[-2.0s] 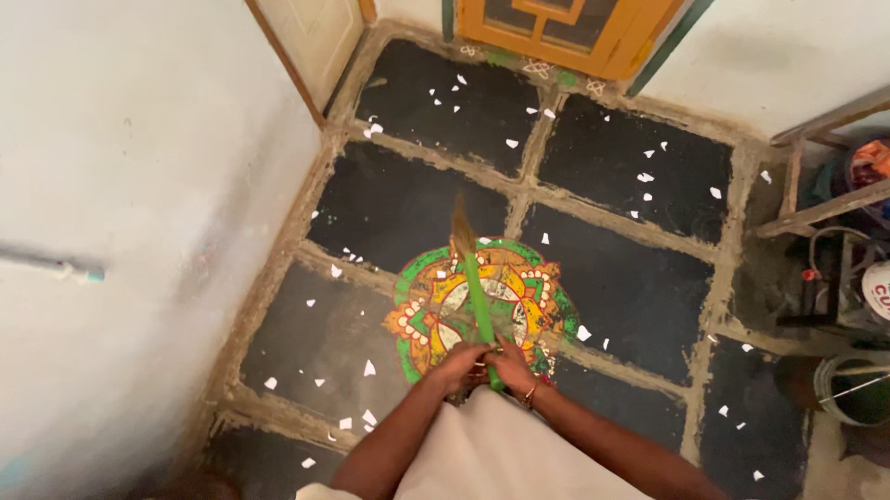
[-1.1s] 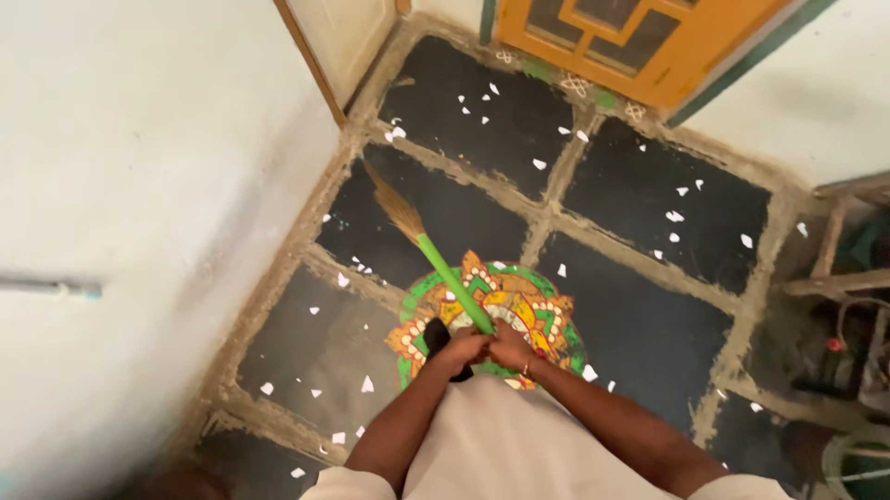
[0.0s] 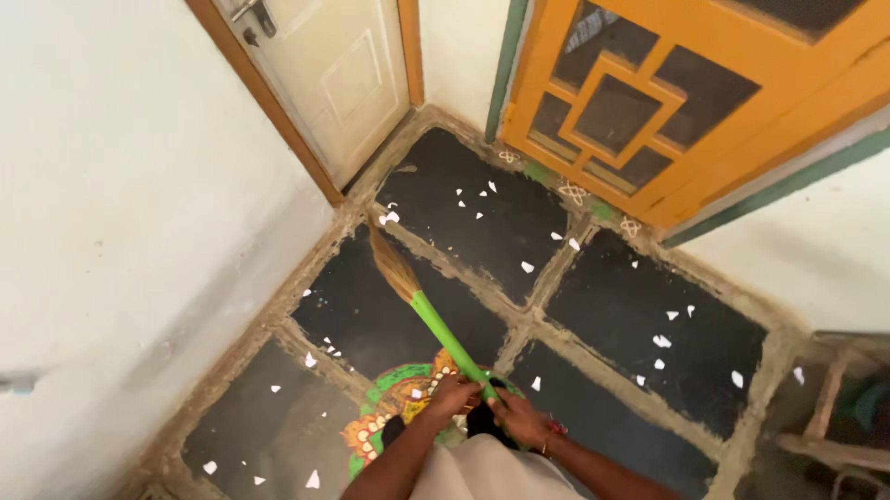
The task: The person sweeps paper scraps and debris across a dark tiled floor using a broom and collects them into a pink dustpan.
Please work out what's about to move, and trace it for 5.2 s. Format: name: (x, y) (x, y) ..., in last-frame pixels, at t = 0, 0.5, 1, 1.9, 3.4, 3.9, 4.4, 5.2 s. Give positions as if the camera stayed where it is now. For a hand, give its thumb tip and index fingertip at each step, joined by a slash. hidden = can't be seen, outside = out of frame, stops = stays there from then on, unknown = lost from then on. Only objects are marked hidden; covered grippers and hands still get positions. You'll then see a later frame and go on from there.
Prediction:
grass broom with green handle: (428, 314) (442, 307) (484, 297) (494, 276) (467, 289) (475, 278) (480, 263) (494, 223)
left hand: (482, 383)/(483, 384) (516, 382)/(511, 377) (479, 363)/(482, 365) (428, 371)/(431, 373) (424, 369)/(427, 372) (424, 362)/(426, 364) (421, 335)/(425, 335) (428, 325)/(432, 328)
right hand: (486, 396)/(484, 392) (505, 394)/(501, 367) (520, 369)/(519, 352) (509, 342)/(521, 319) (487, 333)/(490, 324) (485, 327)/(487, 321) (497, 322)/(497, 321) (511, 271)/(511, 266)

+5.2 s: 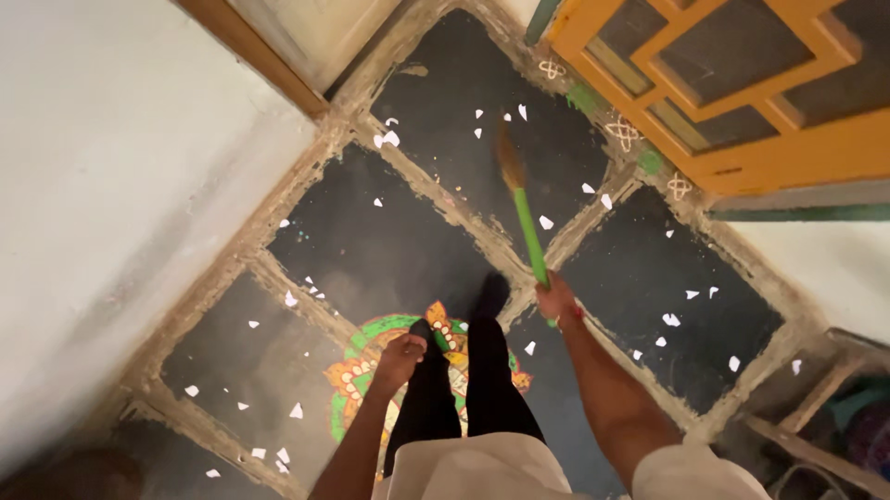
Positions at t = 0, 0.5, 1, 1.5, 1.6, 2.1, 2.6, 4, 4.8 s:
grass broom with green handle: (523, 211) (538, 170) (546, 151) (501, 145) (493, 141) (484, 147) (486, 104) (434, 103) (419, 167)
left hand: (422, 344)/(426, 345) (458, 312)/(461, 313) (468, 306)/(470, 305) (480, 302)/(482, 302) (478, 302)/(478, 302) (462, 280)/(466, 280) (434, 262)/(439, 262) (465, 250)/(466, 249) (455, 265)/(457, 265)
right hand: (533, 283)/(534, 271) (540, 238)/(541, 230) (546, 212)/(548, 211) (547, 197)/(547, 187) (554, 202)/(553, 191) (549, 212)/(548, 190) (565, 189)/(562, 159) (511, 145)/(505, 126) (503, 219)/(496, 194)

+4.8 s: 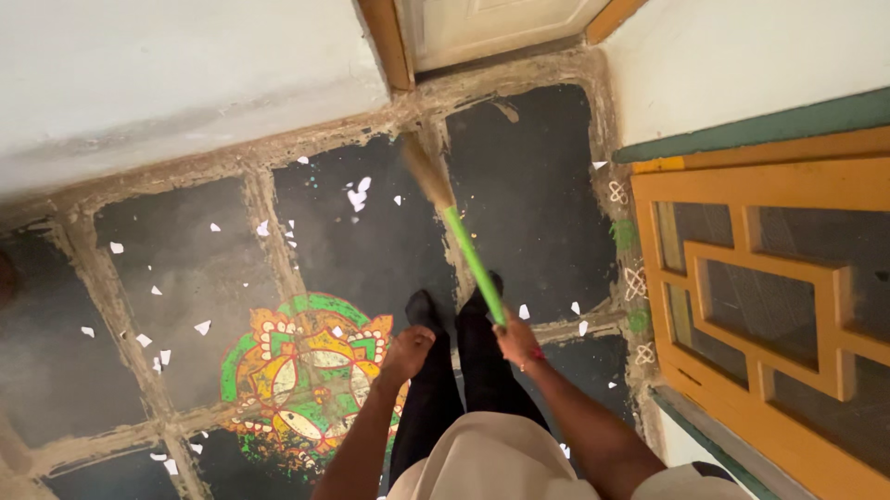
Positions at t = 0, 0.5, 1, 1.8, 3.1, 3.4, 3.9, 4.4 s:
grass broom with green handle: (456, 226) (446, 201) (598, 217) (581, 194) (535, 179) (438, 207) (531, 198) (375, 225)
left hand: (429, 339)/(431, 337) (412, 349)/(415, 349) (428, 339)/(430, 339) (447, 334)/(447, 333) (445, 348)/(442, 344) (441, 346)/(439, 341) (413, 355)/(416, 354) (407, 371)/(409, 369)
right hand: (495, 323)/(503, 296) (479, 268)/(484, 262) (567, 280)/(577, 273) (584, 290)/(596, 275) (533, 242)/(537, 243) (473, 274)/(476, 260) (514, 265)/(520, 260) (410, 288)/(415, 268)

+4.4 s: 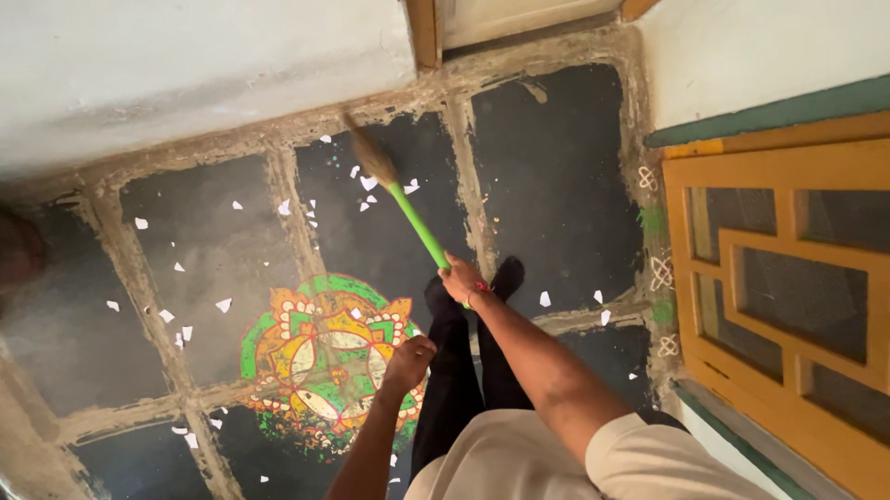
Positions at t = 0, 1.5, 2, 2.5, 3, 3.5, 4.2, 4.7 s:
grass broom with green handle: (402, 200) (604, 181) (522, 221) (654, 344) (648, 328) (612, 257) (535, 266) (641, 241)
left hand: (432, 349)/(434, 347) (449, 319)/(454, 320) (441, 314)/(445, 313) (465, 316)/(466, 314) (475, 324)/(473, 324) (450, 325)/(450, 323) (471, 343)/(469, 339) (491, 333)/(490, 334)
right hand: (436, 265)/(441, 245) (584, 268)/(600, 254) (545, 308)/(555, 281) (595, 412)/(616, 404) (594, 349)/(597, 346) (576, 320)/(597, 306) (536, 347)/(550, 321) (608, 312)/(628, 297)

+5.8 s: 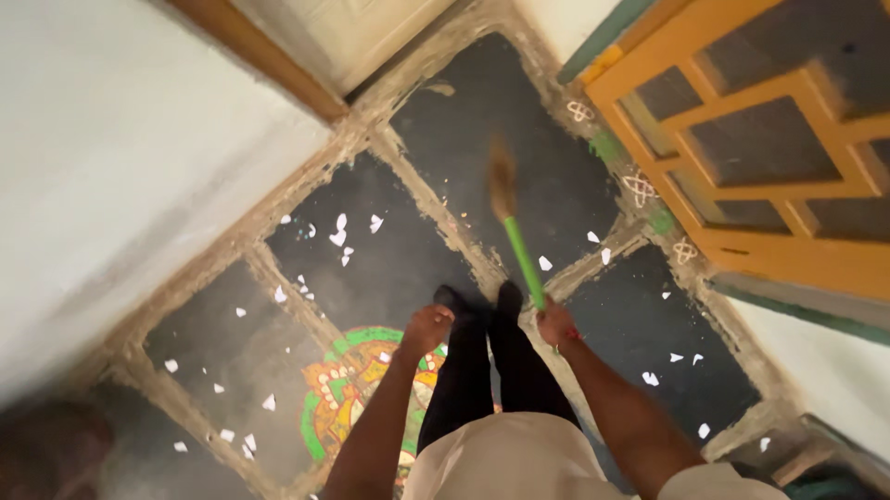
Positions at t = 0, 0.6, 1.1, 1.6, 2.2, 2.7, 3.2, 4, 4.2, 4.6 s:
grass broom with green handle: (513, 233) (566, 316) (646, 481) outside outside outside outside outside outside outside
pink plastic dustpan: hidden hidden hidden hidden outside outside outside outside outside (612, 434)
left hand: (448, 315)/(449, 315) (508, 326)/(508, 324) (601, 479)/(594, 473) outside outside outside outside outside outside (602, 497)/(602, 499)
right hand: (534, 305)/(538, 280) (573, 410)/(587, 383) outside outside outside outside outside outside outside outside

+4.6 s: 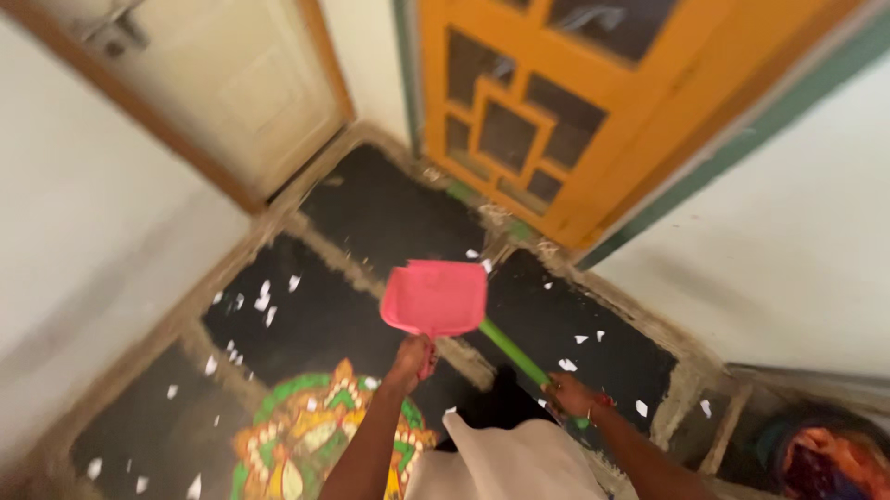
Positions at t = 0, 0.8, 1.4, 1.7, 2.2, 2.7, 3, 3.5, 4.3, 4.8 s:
grass broom with green handle: (498, 339) (409, 253) (415, 247) (374, 257) (425, 235) (353, 232) (422, 225) (328, 232) (354, 222) (337, 145)
pink plastic dustpan: (435, 299) (340, 265) (301, 299) (301, 286) (308, 271) (288, 296) (302, 274) (278, 256) (297, 215) (289, 247)
left hand: (430, 339)/(435, 346) (351, 298)/(345, 304) (312, 331)/(308, 341) (309, 319)/(307, 330) (308, 303)/(305, 310) (293, 330)/(290, 340) (298, 307)/(295, 314) (280, 287)/(279, 295) (300, 238)/(299, 247) (299, 265)/(292, 271)
right hand: (536, 382)/(539, 391) (447, 301)/(455, 293) (409, 296)/(420, 288) (393, 305)/(400, 293) (417, 274)/(425, 264) (377, 278)/(385, 266) (409, 257)/(413, 260) (355, 272)/(364, 268) (373, 235)/(381, 232) (358, 174)/(365, 176)

